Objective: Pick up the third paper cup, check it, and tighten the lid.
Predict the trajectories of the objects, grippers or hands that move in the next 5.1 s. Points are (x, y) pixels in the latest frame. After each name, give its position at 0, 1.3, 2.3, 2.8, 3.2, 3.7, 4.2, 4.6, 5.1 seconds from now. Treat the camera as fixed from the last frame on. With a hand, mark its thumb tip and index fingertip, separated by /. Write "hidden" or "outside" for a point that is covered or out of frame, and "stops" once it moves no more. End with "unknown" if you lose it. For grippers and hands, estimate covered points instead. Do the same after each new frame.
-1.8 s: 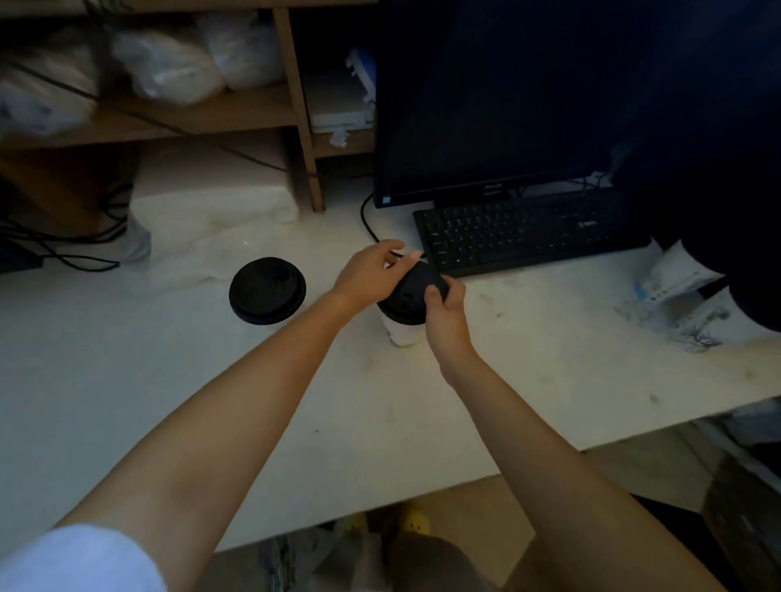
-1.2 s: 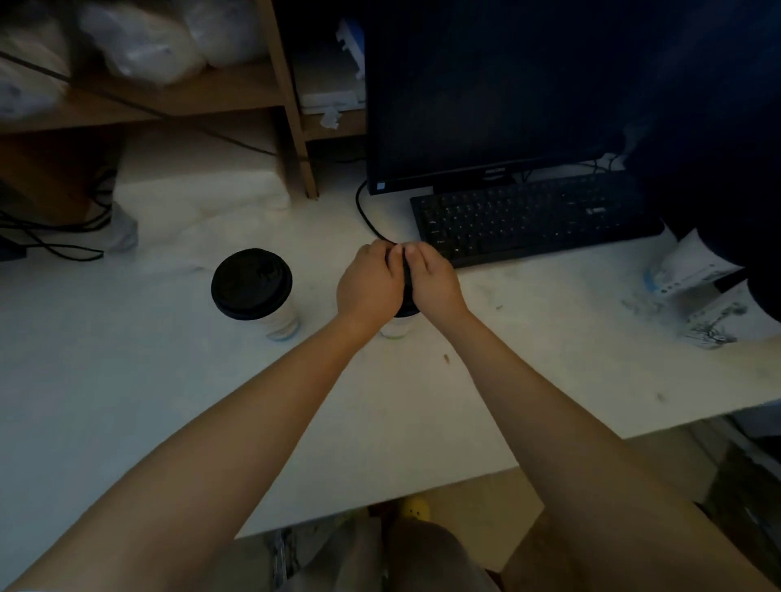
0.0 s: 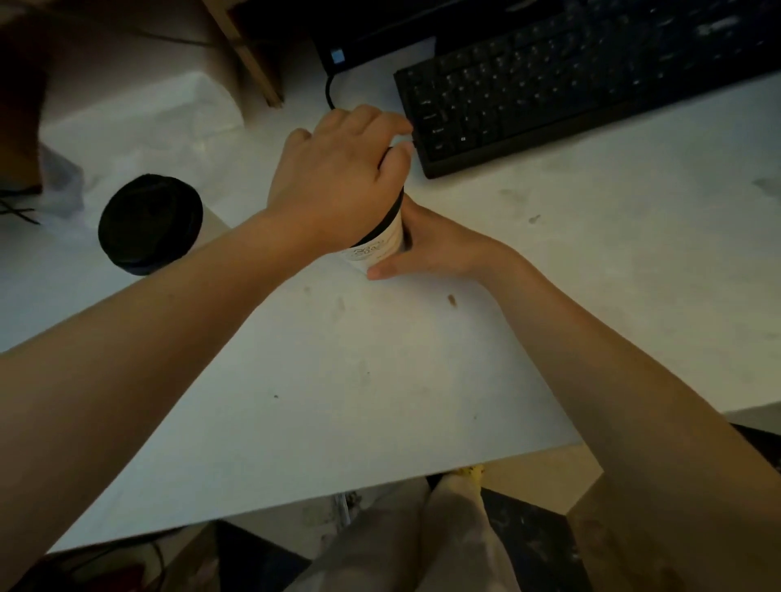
white paper cup with black lid and ink drawing: (370, 232) (366, 228) (361, 217) outside hidden hidden outside outside outside
left hand: (401, 134)/(407, 113) (405, 139)/(390, 148) (399, 133)/(385, 119) unknown
right hand: (368, 275)/(361, 195) (351, 272)/(362, 191) (337, 261)/(361, 174) outside unknown

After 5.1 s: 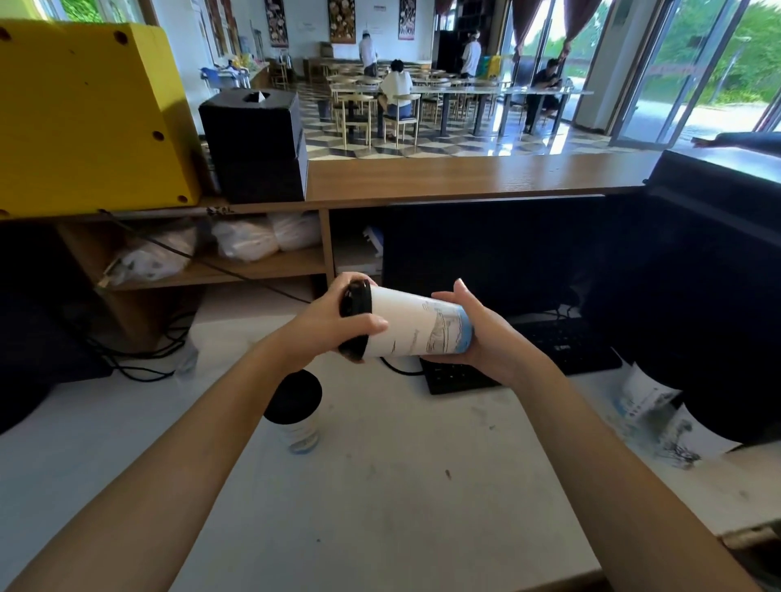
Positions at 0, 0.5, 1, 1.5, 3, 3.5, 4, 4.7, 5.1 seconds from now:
white paper cup with black lid and ink drawing: (405, 323) (405, 323) (419, 300) (406, 264) (396, 310) (405, 247) (427, 266) (603, 336) (650, 402)
left hand: (388, 325)/(377, 287) (386, 323)/(375, 302) (412, 312)/(383, 279) (409, 315)/(397, 292) (386, 314)/(381, 293) (413, 238)/(372, 168) (437, 260)/(439, 221) (615, 348)/(610, 312) (669, 417)/(664, 375)
right hand: (446, 287)/(426, 300) (429, 296)/(429, 294) (443, 269)/(430, 283) (400, 230)/(409, 231) (426, 326)/(427, 298) (411, 299)/(409, 258) (428, 275)/(434, 237) (595, 355)/(617, 316) (634, 419)/(663, 388)

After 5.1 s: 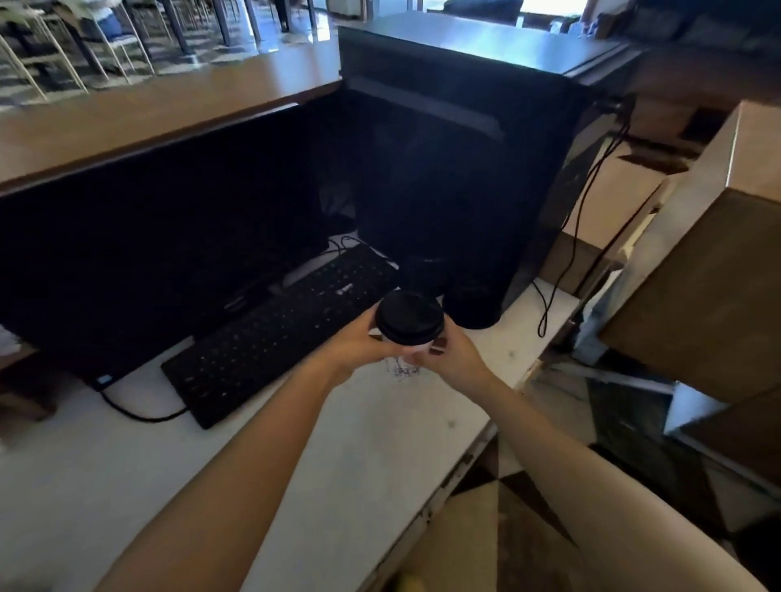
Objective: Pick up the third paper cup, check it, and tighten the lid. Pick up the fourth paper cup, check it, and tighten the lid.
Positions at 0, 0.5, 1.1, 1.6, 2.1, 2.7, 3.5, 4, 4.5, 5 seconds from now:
white paper cup with black lid and ink drawing: (408, 333) (395, 325) (394, 330) (386, 342) stops
left hand: (421, 348)/(410, 301) (398, 345)/(388, 306) (372, 353)/(358, 336) (258, 472)/(260, 448) outside outside outside outside outside outside
right hand: (403, 354)/(422, 305) (385, 347)/(407, 308) (383, 360)/(407, 351) (310, 447)/(339, 409) (9, 542)/(49, 537) outside outside outside outside outside

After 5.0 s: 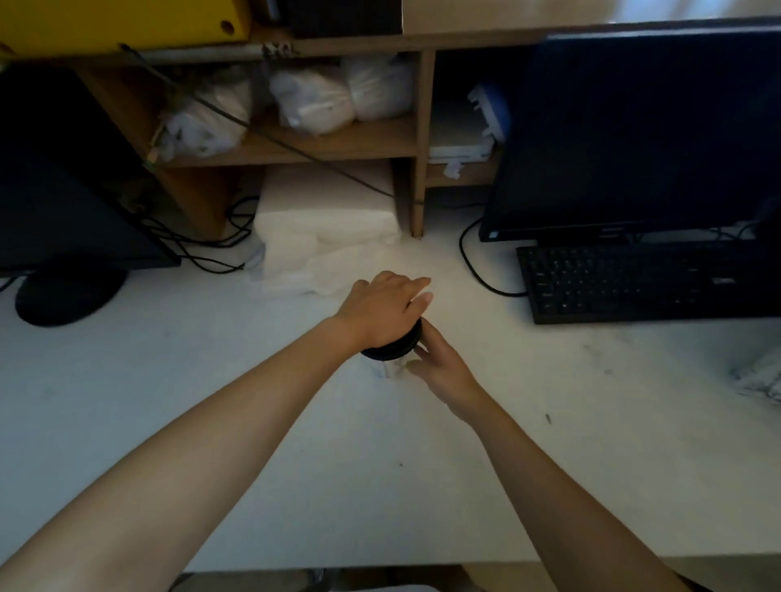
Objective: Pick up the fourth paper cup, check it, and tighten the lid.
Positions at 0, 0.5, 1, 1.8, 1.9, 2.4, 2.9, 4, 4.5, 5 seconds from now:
white paper cup with black lid and colorful base: (393, 342) (394, 343) (394, 337) (392, 339) (392, 337) (391, 334) (406, 273) (404, 112) (378, 148) (383, 162)
left hand: (426, 292)/(429, 277) (425, 302)/(420, 283) (405, 283)/(390, 281) (412, 295)/(401, 286) (411, 297)/(400, 287) (413, 295)/(400, 285) (431, 165)/(427, 173) (320, 84)/(294, 2) (335, 131)/(296, 58) (308, 125)/(282, 51)
right hand: (400, 363)/(403, 313) (375, 372)/(381, 318) (371, 360)/(389, 324) (368, 368)/(388, 315) (366, 367)/(384, 307) (366, 365)/(386, 306) (386, 312)/(414, 265) (480, 57)/(470, 68) (477, 74)/(429, 103) (429, 147)/(433, 129)

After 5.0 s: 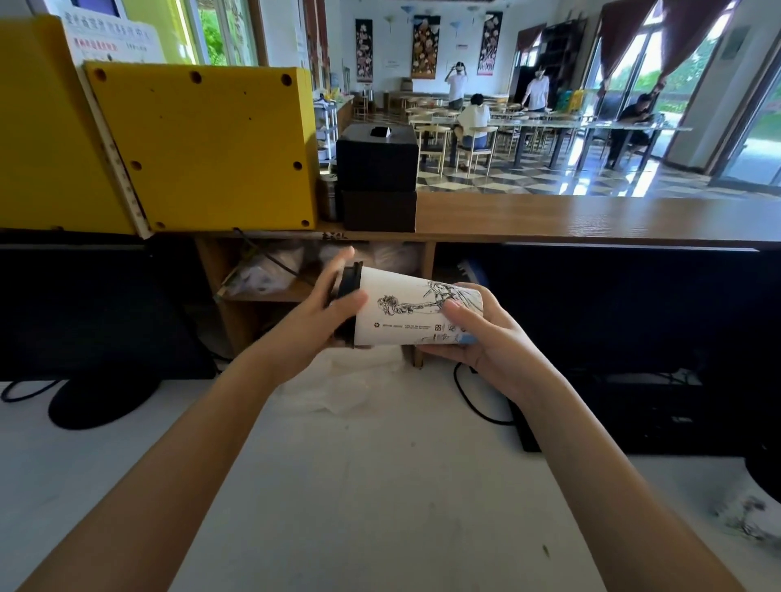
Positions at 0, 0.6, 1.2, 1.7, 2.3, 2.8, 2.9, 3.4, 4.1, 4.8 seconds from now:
white paper cup with black lid and colorful base: (406, 310) (401, 341) (411, 336) (412, 309) (399, 268) (415, 271) (418, 272) (428, 336) (432, 296) (628, 374)
left hand: (370, 290)/(354, 248) (397, 351)/(385, 292) (393, 354)/(386, 339) (418, 361)/(427, 354) (412, 326)/(398, 289) (424, 329)/(410, 292) (422, 334)/(406, 299) (405, 337)/(405, 335) (436, 279)/(392, 251) (660, 391)/(628, 347)
right hand: (438, 305)/(439, 293) (447, 338)/(413, 346) (437, 308)/(430, 315) (384, 284)/(397, 283) (385, 261)/(383, 224) (403, 259)/(406, 223) (410, 258)/(414, 224) (460, 332)/(466, 302) (435, 346)/(442, 312) (602, 429)/(622, 400)

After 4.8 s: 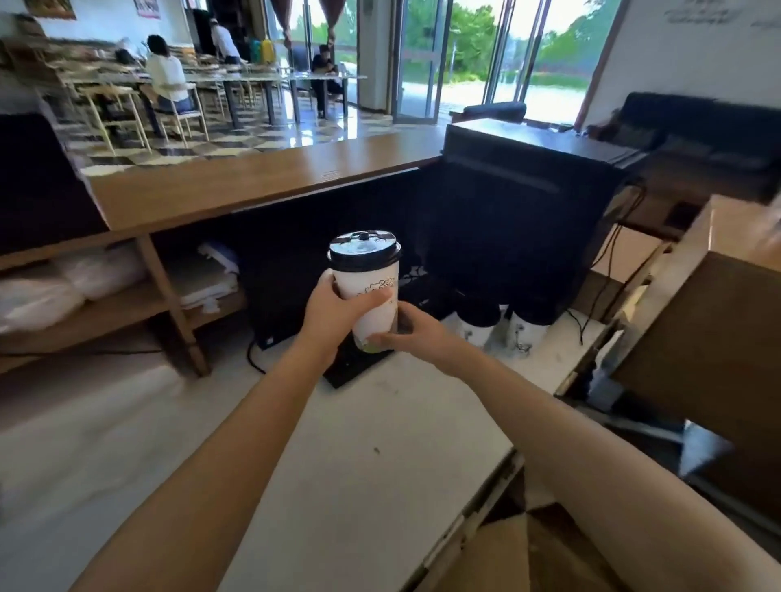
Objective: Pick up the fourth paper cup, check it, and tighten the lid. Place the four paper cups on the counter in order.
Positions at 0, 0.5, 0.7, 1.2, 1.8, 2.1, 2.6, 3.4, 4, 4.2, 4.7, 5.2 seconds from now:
white paper cup with black lid and colorful base: (367, 290) (448, 278) (453, 282) (449, 284) (351, 253) (243, 190) (144, 127) (121, 162) (115, 151) (115, 151) (115, 151) hidden
white paper cup with black lid and ink drawing: (528, 328) (528, 328) (533, 324) (543, 319) (460, 239) (351, 181) (235, 110) (211, 138) (209, 136) (209, 136) (209, 136) hidden
left hand: (388, 294)/(360, 270) (470, 279)/(447, 259) (475, 283)/(450, 265) (469, 287)/(451, 266) (373, 250)/(345, 224) (274, 175)/(227, 156) (175, 110)/(125, 92) (158, 140)/(100, 141) (214, 170)/(192, 178) (271, 170)/(251, 175) (431, 261)/(412, 253) (490, 340)/(458, 307)
right hand: (367, 342)/(374, 312) (522, 341)/(548, 340) (516, 338)/(535, 328) (525, 327)/(550, 311) (445, 255)/(465, 228) (336, 192)/(352, 167) (219, 115)/(238, 98) (198, 148)/(219, 144) (271, 157)/(281, 154) (322, 172)/(328, 174) (479, 275)/(484, 277) (509, 321)/(516, 307)

